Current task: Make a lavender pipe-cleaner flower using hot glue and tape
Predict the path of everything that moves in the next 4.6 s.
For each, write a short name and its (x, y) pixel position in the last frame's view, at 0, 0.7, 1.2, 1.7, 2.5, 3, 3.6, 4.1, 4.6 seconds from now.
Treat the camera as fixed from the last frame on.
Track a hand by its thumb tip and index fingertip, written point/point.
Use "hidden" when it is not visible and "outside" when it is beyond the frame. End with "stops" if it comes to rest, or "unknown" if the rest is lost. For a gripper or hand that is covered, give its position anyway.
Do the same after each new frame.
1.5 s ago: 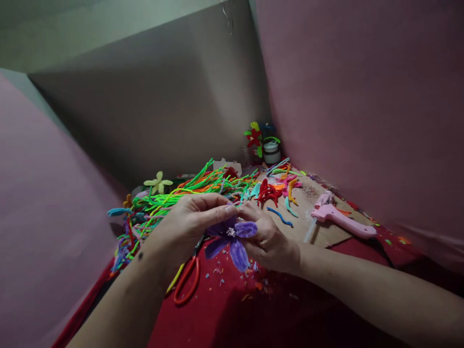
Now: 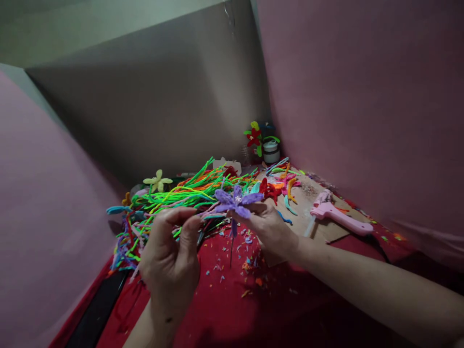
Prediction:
left hand: (201, 220)/(198, 214) (233, 216)/(240, 218) (237, 212)/(236, 222) (236, 217)/(239, 216) (231, 213)/(237, 221) (236, 224)/(241, 226) (233, 216)/(234, 230) (231, 218)/(238, 227) (232, 217)/(234, 229)
right hand: (232, 211)/(226, 220) (237, 204)/(232, 207) (237, 207)/(230, 212) (233, 209)/(231, 206) (227, 210)/(223, 208) (233, 212)/(230, 208) (230, 212)/(224, 210) (228, 212)/(228, 220) (224, 216)/(221, 211)

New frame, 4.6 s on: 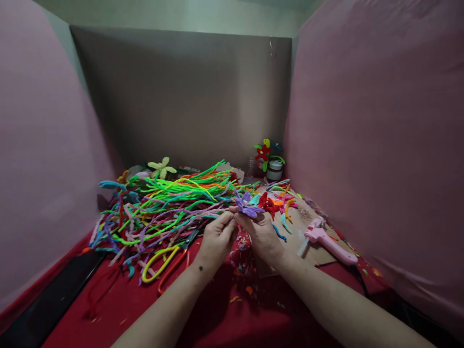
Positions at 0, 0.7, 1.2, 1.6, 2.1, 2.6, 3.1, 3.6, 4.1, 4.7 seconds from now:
lavender pipe-cleaner flower: (246, 209) (245, 206) (240, 204) (233, 203) (236, 204) stops
left hand: (240, 220)/(238, 232) (239, 224)/(239, 235) (243, 223)/(237, 227) (230, 221)/(227, 226) (234, 222)/(233, 227) (238, 217)/(232, 227) (234, 215)/(234, 226) (237, 225)/(237, 222) (234, 219)/(233, 228) (233, 215)/(233, 225)
right hand: (235, 217)/(232, 212) (242, 220)/(239, 219) (238, 211)/(234, 210) (229, 208)/(222, 205) (233, 214)/(228, 211) unknown

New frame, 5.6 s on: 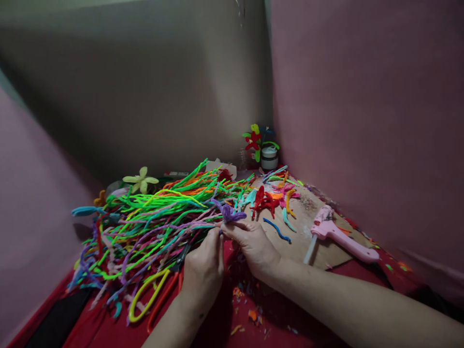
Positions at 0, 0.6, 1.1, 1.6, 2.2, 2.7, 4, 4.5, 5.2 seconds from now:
left hand: (221, 240)/(225, 234) (225, 232)/(226, 238) (219, 231)/(227, 231) (223, 242)/(227, 243) (222, 232)/(222, 247) stops

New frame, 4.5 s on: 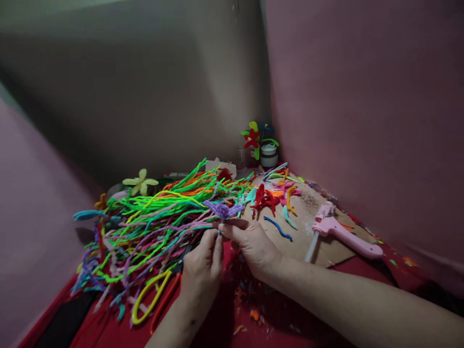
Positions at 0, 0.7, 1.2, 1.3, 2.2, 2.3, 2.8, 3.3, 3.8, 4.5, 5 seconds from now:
right hand: (220, 229)/(217, 228) (222, 226)/(214, 228) (221, 227)/(214, 225) (220, 227)/(213, 224) (224, 227)/(214, 224) (225, 228)/(216, 225) (220, 230)/(210, 230) (221, 227)/(210, 228) (223, 226)/(217, 223) (220, 231)/(210, 231) (219, 232)/(208, 226)

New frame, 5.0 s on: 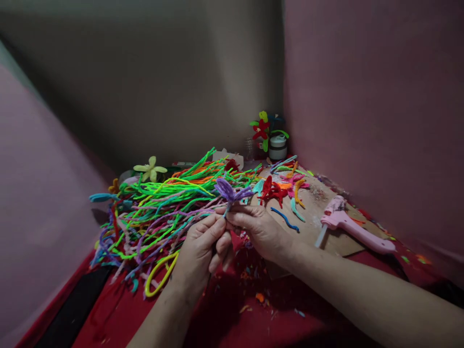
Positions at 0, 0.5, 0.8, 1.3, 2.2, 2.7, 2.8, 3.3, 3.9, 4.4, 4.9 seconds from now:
lavender pipe-cleaner flower: (231, 195) (234, 196) (233, 197) (232, 199) (231, 200) (231, 201) (231, 201) (231, 200) (230, 205) (229, 208) (224, 217)
scissors with yellow and red handles: (175, 258) (175, 258) (175, 258) (175, 258) (175, 258) (175, 258) (175, 258) (175, 258) (178, 259) (159, 274) (183, 285)
left hand: (225, 217)/(231, 225) (226, 218)/(232, 230) (226, 219)/(233, 231) (231, 224)/(228, 240) (229, 223)/(228, 237) (229, 224)/(228, 239) (229, 224)/(228, 238) (221, 231)/(222, 239) (165, 284)/(173, 273) (155, 291)/(155, 288) (170, 300)/(169, 304)
right hand: (228, 217)/(216, 212) (231, 216)/(225, 221) (231, 213)/(219, 213) (230, 214)/(219, 215) (227, 216)/(222, 222) (226, 218)/(222, 223) (226, 218)/(221, 222) (230, 216)/(221, 214) (231, 221)/(221, 223) (232, 224)/(221, 227) (230, 233)/(220, 237)

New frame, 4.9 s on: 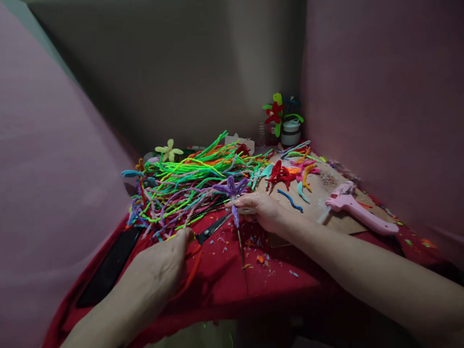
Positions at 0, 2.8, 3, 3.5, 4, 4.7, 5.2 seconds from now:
lavender pipe-cleaner flower: (232, 191) (223, 213) (237, 180) (239, 177) (246, 174) (240, 179) (241, 179)
scissors with yellow and red handles: (197, 241) (197, 247) (186, 237) (204, 215) (199, 221) stops
left hand: (187, 250)/(186, 254) (177, 254)/(193, 248) (179, 244)/(181, 243) (204, 222)/(203, 225) (241, 195)/(242, 195) (233, 194)/(236, 198) (232, 200)/(237, 199)
right hand: (237, 205)/(228, 207) (232, 222)/(226, 229) (242, 193)/(234, 196) (243, 191)/(234, 192) (240, 185)/(237, 192) (233, 190)/(227, 191) (231, 191)/(231, 189)

